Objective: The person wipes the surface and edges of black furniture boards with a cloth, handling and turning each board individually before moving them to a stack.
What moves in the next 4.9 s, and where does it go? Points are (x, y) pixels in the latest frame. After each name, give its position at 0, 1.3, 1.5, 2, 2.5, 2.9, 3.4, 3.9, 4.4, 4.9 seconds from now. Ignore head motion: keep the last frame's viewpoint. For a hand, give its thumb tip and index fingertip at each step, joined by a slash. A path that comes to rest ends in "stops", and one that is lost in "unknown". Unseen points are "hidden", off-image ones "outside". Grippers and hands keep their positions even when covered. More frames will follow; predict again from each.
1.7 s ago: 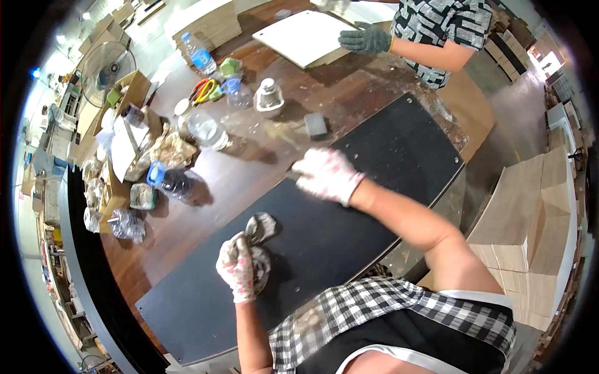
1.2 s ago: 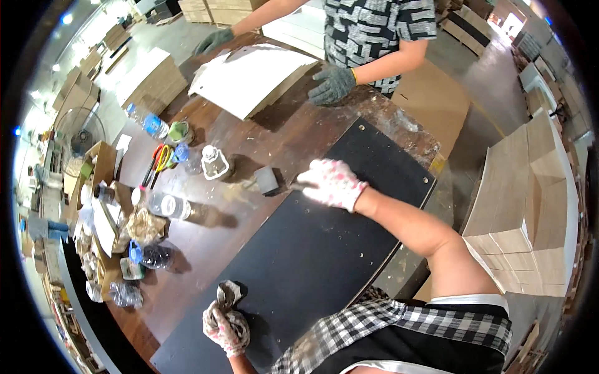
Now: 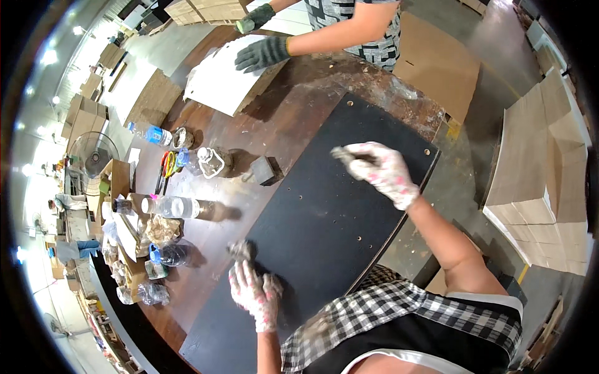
crumpled grey cloth: (255, 273) (385, 121) (417, 171) (251, 345) (280, 227) (215, 369) (205, 370) (237, 358) (249, 363) (223, 341)
small black scraper with wrapped grip: (344, 157) (474, 196) (475, 180) (380, 160) (391, 153) (300, 196) (286, 209) (274, 203) (268, 210) (317, 214)
left hand: (267, 277)/(246, 261) (409, 147)/(407, 119) (424, 203)/(432, 174) (265, 335)/(248, 327) (307, 238)/(286, 221) (206, 366)/(202, 363) (203, 370)/(199, 367) (249, 360)/(236, 358) (257, 371)/(246, 366) (235, 345)/(218, 339)
right hand: (351, 165)/(345, 151) (477, 203)/(482, 192) (479, 188)/(484, 176) (387, 162)/(384, 146) (398, 154)/(393, 142) (303, 195)/(296, 184) (288, 212)/(280, 200) (274, 206)/(265, 192) (269, 212)/(263, 201) (325, 215)/(318, 202)

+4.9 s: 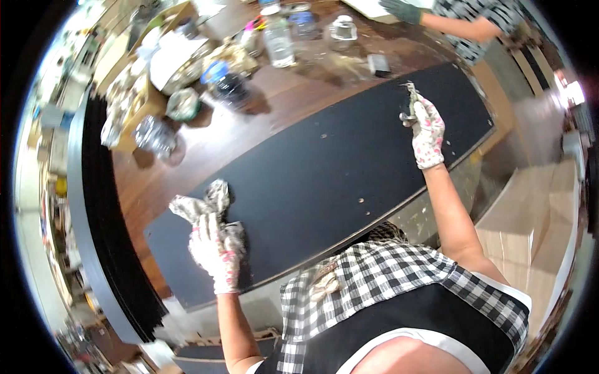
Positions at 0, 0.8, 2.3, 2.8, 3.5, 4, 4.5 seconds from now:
crumpled grey cloth: (215, 220) (434, 107) (376, 135) (390, 130) (314, 151) (273, 166) (254, 229)
small black scraper with wrapped grip: (409, 103) (484, 123) (463, 149) (462, 144) (451, 157) (424, 174) (341, 217)
left hand: (226, 233)/(211, 214) (436, 133)/(442, 115) (369, 135)/(368, 119) (383, 127)/(382, 110) (303, 150)/(304, 131) (263, 169)/(263, 150) (250, 234)/(239, 220)
right hand: (417, 104)/(414, 95) (487, 128)/(488, 123) (463, 154)/(469, 142) (459, 161)/(463, 150) (446, 165)/(451, 156) (419, 187)/(427, 173) (332, 233)/(332, 218)

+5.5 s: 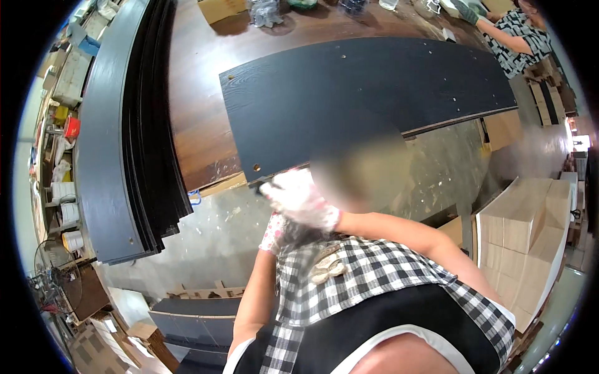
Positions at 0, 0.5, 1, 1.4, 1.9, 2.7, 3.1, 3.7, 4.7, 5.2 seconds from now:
crumpled grey cloth: (298, 234) (300, 237) (301, 223) (299, 228) (304, 221) (407, 129) (430, 108) (485, 126) (431, 163) (238, 292)
small black scraper with wrapped grip: (262, 188) (248, 196) (294, 162) (268, 169) (387, 136) (478, 121) (495, 113) (513, 146) (495, 86) (428, 39)
left hand: (300, 219)/(301, 213) (298, 222)/(300, 217) (303, 221)/(303, 214) (297, 222)/(298, 210) (307, 206)/(311, 208) (400, 117)/(397, 106) (423, 118)/(430, 95) (481, 138)/(488, 121) (428, 183)/(432, 161) (239, 308)/(212, 290)
right hand: (277, 202)/(268, 188) (262, 206)/(251, 197) (302, 171)/(288, 168) (270, 178)/(270, 175) (381, 147)/(375, 141) (478, 132)/(476, 123) (497, 120)/(495, 114) (512, 150)/(514, 146) (496, 93)/(499, 79) (433, 43)/(429, 28)

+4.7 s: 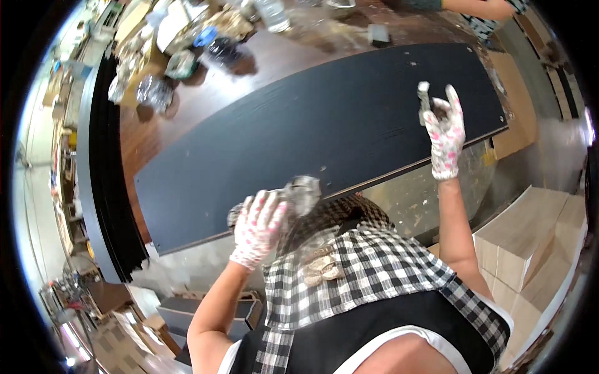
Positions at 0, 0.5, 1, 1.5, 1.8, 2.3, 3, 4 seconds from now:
long black furniture board: (323, 131) (323, 131) (323, 131) (303, 141) (306, 153) (310, 154) (344, 138) (336, 143)
crumpled grey cloth: (285, 204) (187, 256) (276, 265) (270, 236) (288, 244) (313, 222) (234, 206) (267, 81)
small black scraper with wrapped grip: (426, 103) (316, 58) (306, 70) (269, 87) (276, 98) (268, 94) (487, 213) (440, 188)
left hand: (276, 220)/(281, 204) (188, 265)/(174, 254) (261, 261)/(265, 254) (273, 245)/(268, 239) (282, 252)/(280, 251) (321, 236)/(311, 204) (281, 212)/(312, 180) (278, 65)/(275, 62)
right hand: (421, 115)/(442, 90) (320, 63)/(320, 41) (309, 76)/(307, 47) (273, 93)/(272, 64) (279, 106)/(277, 79) (268, 105)/(273, 79) (464, 233)/(512, 195) (434, 194)/(453, 183)

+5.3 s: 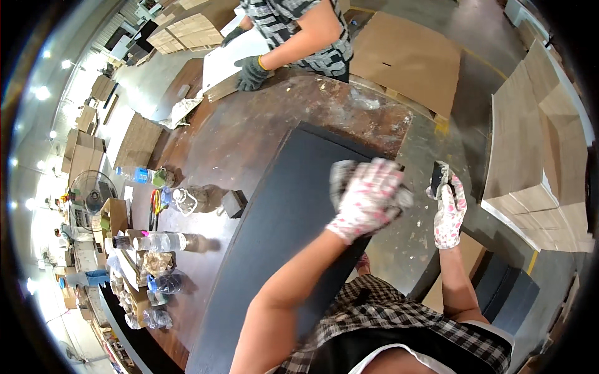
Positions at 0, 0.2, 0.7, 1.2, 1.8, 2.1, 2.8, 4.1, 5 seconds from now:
crumpled grey cloth: (360, 185) (316, 172) (305, 284) (235, 253) (201, 333) outside outside outside (288, 248)
small black scraper with wrapped grip: (439, 180) (447, 189) (385, 183) (369, 167) (266, 259) (275, 238) (280, 225) (253, 255) (366, 234)
left hand: (385, 200)/(385, 168) (348, 168)/(333, 141) (332, 287)/(323, 256) (244, 236)/(231, 231) (201, 319)/(197, 321) (182, 365)/(183, 365) (200, 368)/(201, 370) (233, 370)/(229, 370) (313, 260)/(301, 232)
right hand: (445, 188)/(447, 172) (453, 195)/(455, 182) (393, 188)/(394, 169) (374, 169)/(372, 151) (269, 263)/(260, 245) (275, 243)/(270, 224) (277, 229)/(272, 212) (254, 259)/(246, 245) (371, 240)/(372, 221)

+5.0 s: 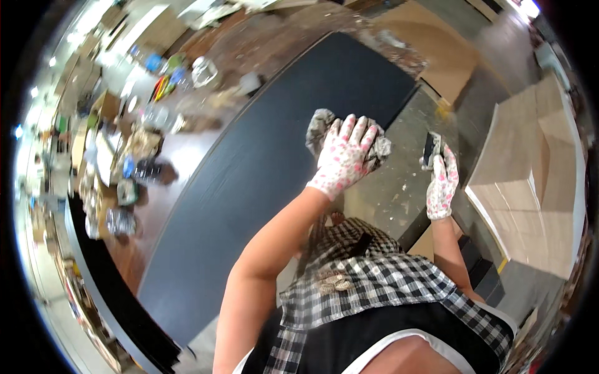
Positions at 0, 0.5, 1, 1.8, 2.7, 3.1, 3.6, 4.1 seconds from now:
long black furniture board: (267, 182) (267, 182) (267, 182) (267, 182) (269, 166) (263, 159) stops
crumpled grey cloth: (346, 138) (383, 78) (268, 182) (212, 165) (217, 162) (216, 156) (219, 156) (161, 243)
small black scraper with wrapped grip: (431, 151) (441, 180) (405, 85) (414, 71) (436, 103) (379, 156) (328, 215) (278, 261)
left hand: (368, 160)/(371, 125) (403, 103)/(411, 89) (263, 176)/(261, 162) (212, 158)/(197, 150) (216, 155)/(201, 148) (215, 148)/(202, 140) (221, 149)/(206, 137) (160, 240)/(150, 232)
right hand: (437, 157)/(439, 142) (442, 185)/(447, 175) (404, 95)/(410, 80) (414, 78)/(411, 65) (436, 109)/(431, 96) (381, 173)/(382, 151) (336, 227)/(333, 210) (288, 271)/(281, 257)

